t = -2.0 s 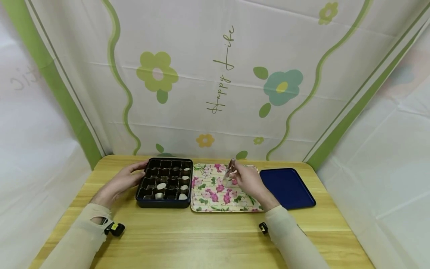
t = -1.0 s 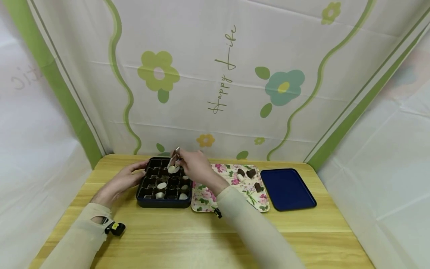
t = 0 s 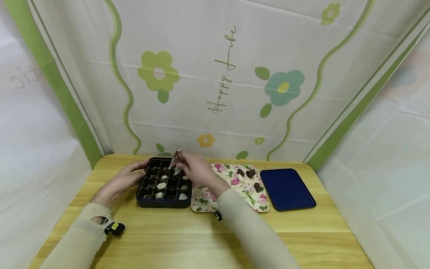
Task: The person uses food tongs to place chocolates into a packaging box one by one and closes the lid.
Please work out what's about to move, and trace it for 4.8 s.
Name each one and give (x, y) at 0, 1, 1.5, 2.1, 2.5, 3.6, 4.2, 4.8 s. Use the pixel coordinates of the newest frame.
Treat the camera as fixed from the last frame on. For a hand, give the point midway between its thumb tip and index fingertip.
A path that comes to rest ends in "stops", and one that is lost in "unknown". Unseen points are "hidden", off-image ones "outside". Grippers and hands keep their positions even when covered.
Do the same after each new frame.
small metal food tongs: (175, 159) (241, 161) (247, 163) (243, 170) (244, 164) (234, 170) (224, 162) (185, 155)
white chocolate: (240, 178) (240, 178) (240, 178) (230, 184) (231, 181) (230, 184) (219, 177) (181, 166)
right hand: (174, 164) (240, 164) (246, 164) (243, 168) (242, 164) (232, 173) (222, 165) (183, 156)

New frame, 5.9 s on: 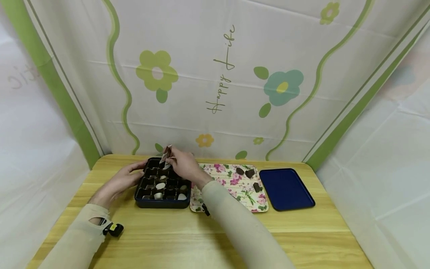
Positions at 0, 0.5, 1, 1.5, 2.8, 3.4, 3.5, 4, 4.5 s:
small metal food tongs: (165, 157) (187, 152) (226, 152) (244, 162) (248, 165) (239, 168) (239, 168) (222, 164) (183, 166)
dark chocolate: (240, 171) (240, 171) (240, 171) (240, 171) (233, 181) (234, 182) (233, 182) (212, 175) (174, 177)
right hand: (164, 158) (184, 154) (222, 155) (244, 164) (248, 162) (236, 171) (236, 171) (219, 168) (180, 170)

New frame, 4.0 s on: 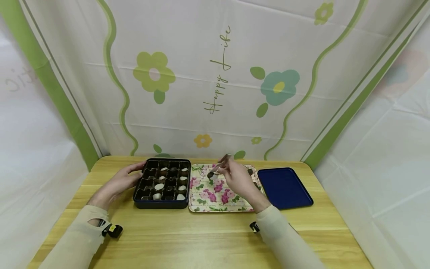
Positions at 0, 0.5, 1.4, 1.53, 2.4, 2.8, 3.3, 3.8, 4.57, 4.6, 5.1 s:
small metal food tongs: (220, 164) (181, 166) (144, 185) (144, 187) (169, 173) (210, 162) (247, 157) (257, 160) (254, 160) (253, 160) (245, 162)
dark chocolate: (210, 175) (172, 177) (142, 196) (142, 197) (144, 197) hidden hidden hidden hidden hidden hidden
dark chocolate: (247, 174) (247, 174) (247, 174) (247, 174) (247, 174) (247, 174) (247, 174) (247, 174) (249, 175) (249, 175) (237, 171)
right hand: (217, 168) (178, 170) (140, 190) (139, 191) (166, 177) (208, 165) (246, 158) (255, 159) (250, 162) (250, 162) (245, 164)

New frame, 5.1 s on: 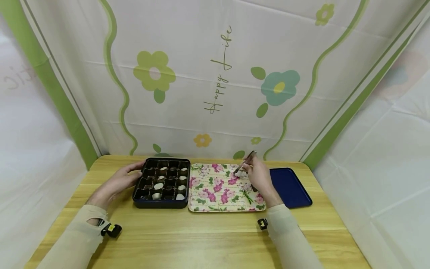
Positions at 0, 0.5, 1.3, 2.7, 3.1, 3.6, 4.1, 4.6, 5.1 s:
small metal food tongs: (245, 162) (216, 159) (163, 167) (167, 167) (205, 157) (241, 156) (256, 161) (253, 161) (245, 160)
dark chocolate: (236, 171) (208, 167) (155, 177) (149, 179) hidden hidden hidden hidden hidden
dark chocolate: (249, 171) (249, 171) (249, 171) (249, 171) (249, 171) (249, 171) (249, 171) (245, 173) (237, 170)
right hand: (244, 164) (214, 160) (160, 169) (164, 169) (200, 160) (238, 158) (255, 160) (252, 163) (244, 161)

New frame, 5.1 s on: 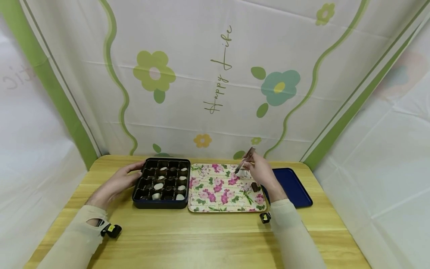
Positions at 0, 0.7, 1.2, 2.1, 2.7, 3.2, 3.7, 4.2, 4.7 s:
small metal food tongs: (245, 160) (195, 156) (162, 157) (149, 162) (172, 157) (214, 155) (245, 160) (266, 170) (266, 169)
dark chocolate: (237, 170) (189, 167) (156, 168) (146, 173) (151, 171) hidden hidden hidden hidden
right hand: (244, 161) (193, 159) (160, 160) (149, 166) (169, 160) (207, 159) (240, 163) (264, 175) (263, 175)

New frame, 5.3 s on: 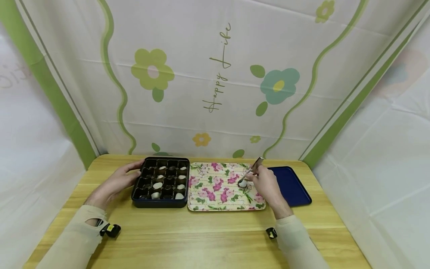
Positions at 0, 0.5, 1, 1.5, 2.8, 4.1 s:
small metal food tongs: (251, 170) (244, 172) (217, 158) (176, 152) (160, 150) (215, 166)
dark heart-shaped chocolate: (242, 185) (236, 185) (208, 169) (167, 163) (151, 164) (153, 167)
right hand: (249, 175) (242, 175) (214, 162) (171, 156) (155, 152) (223, 174)

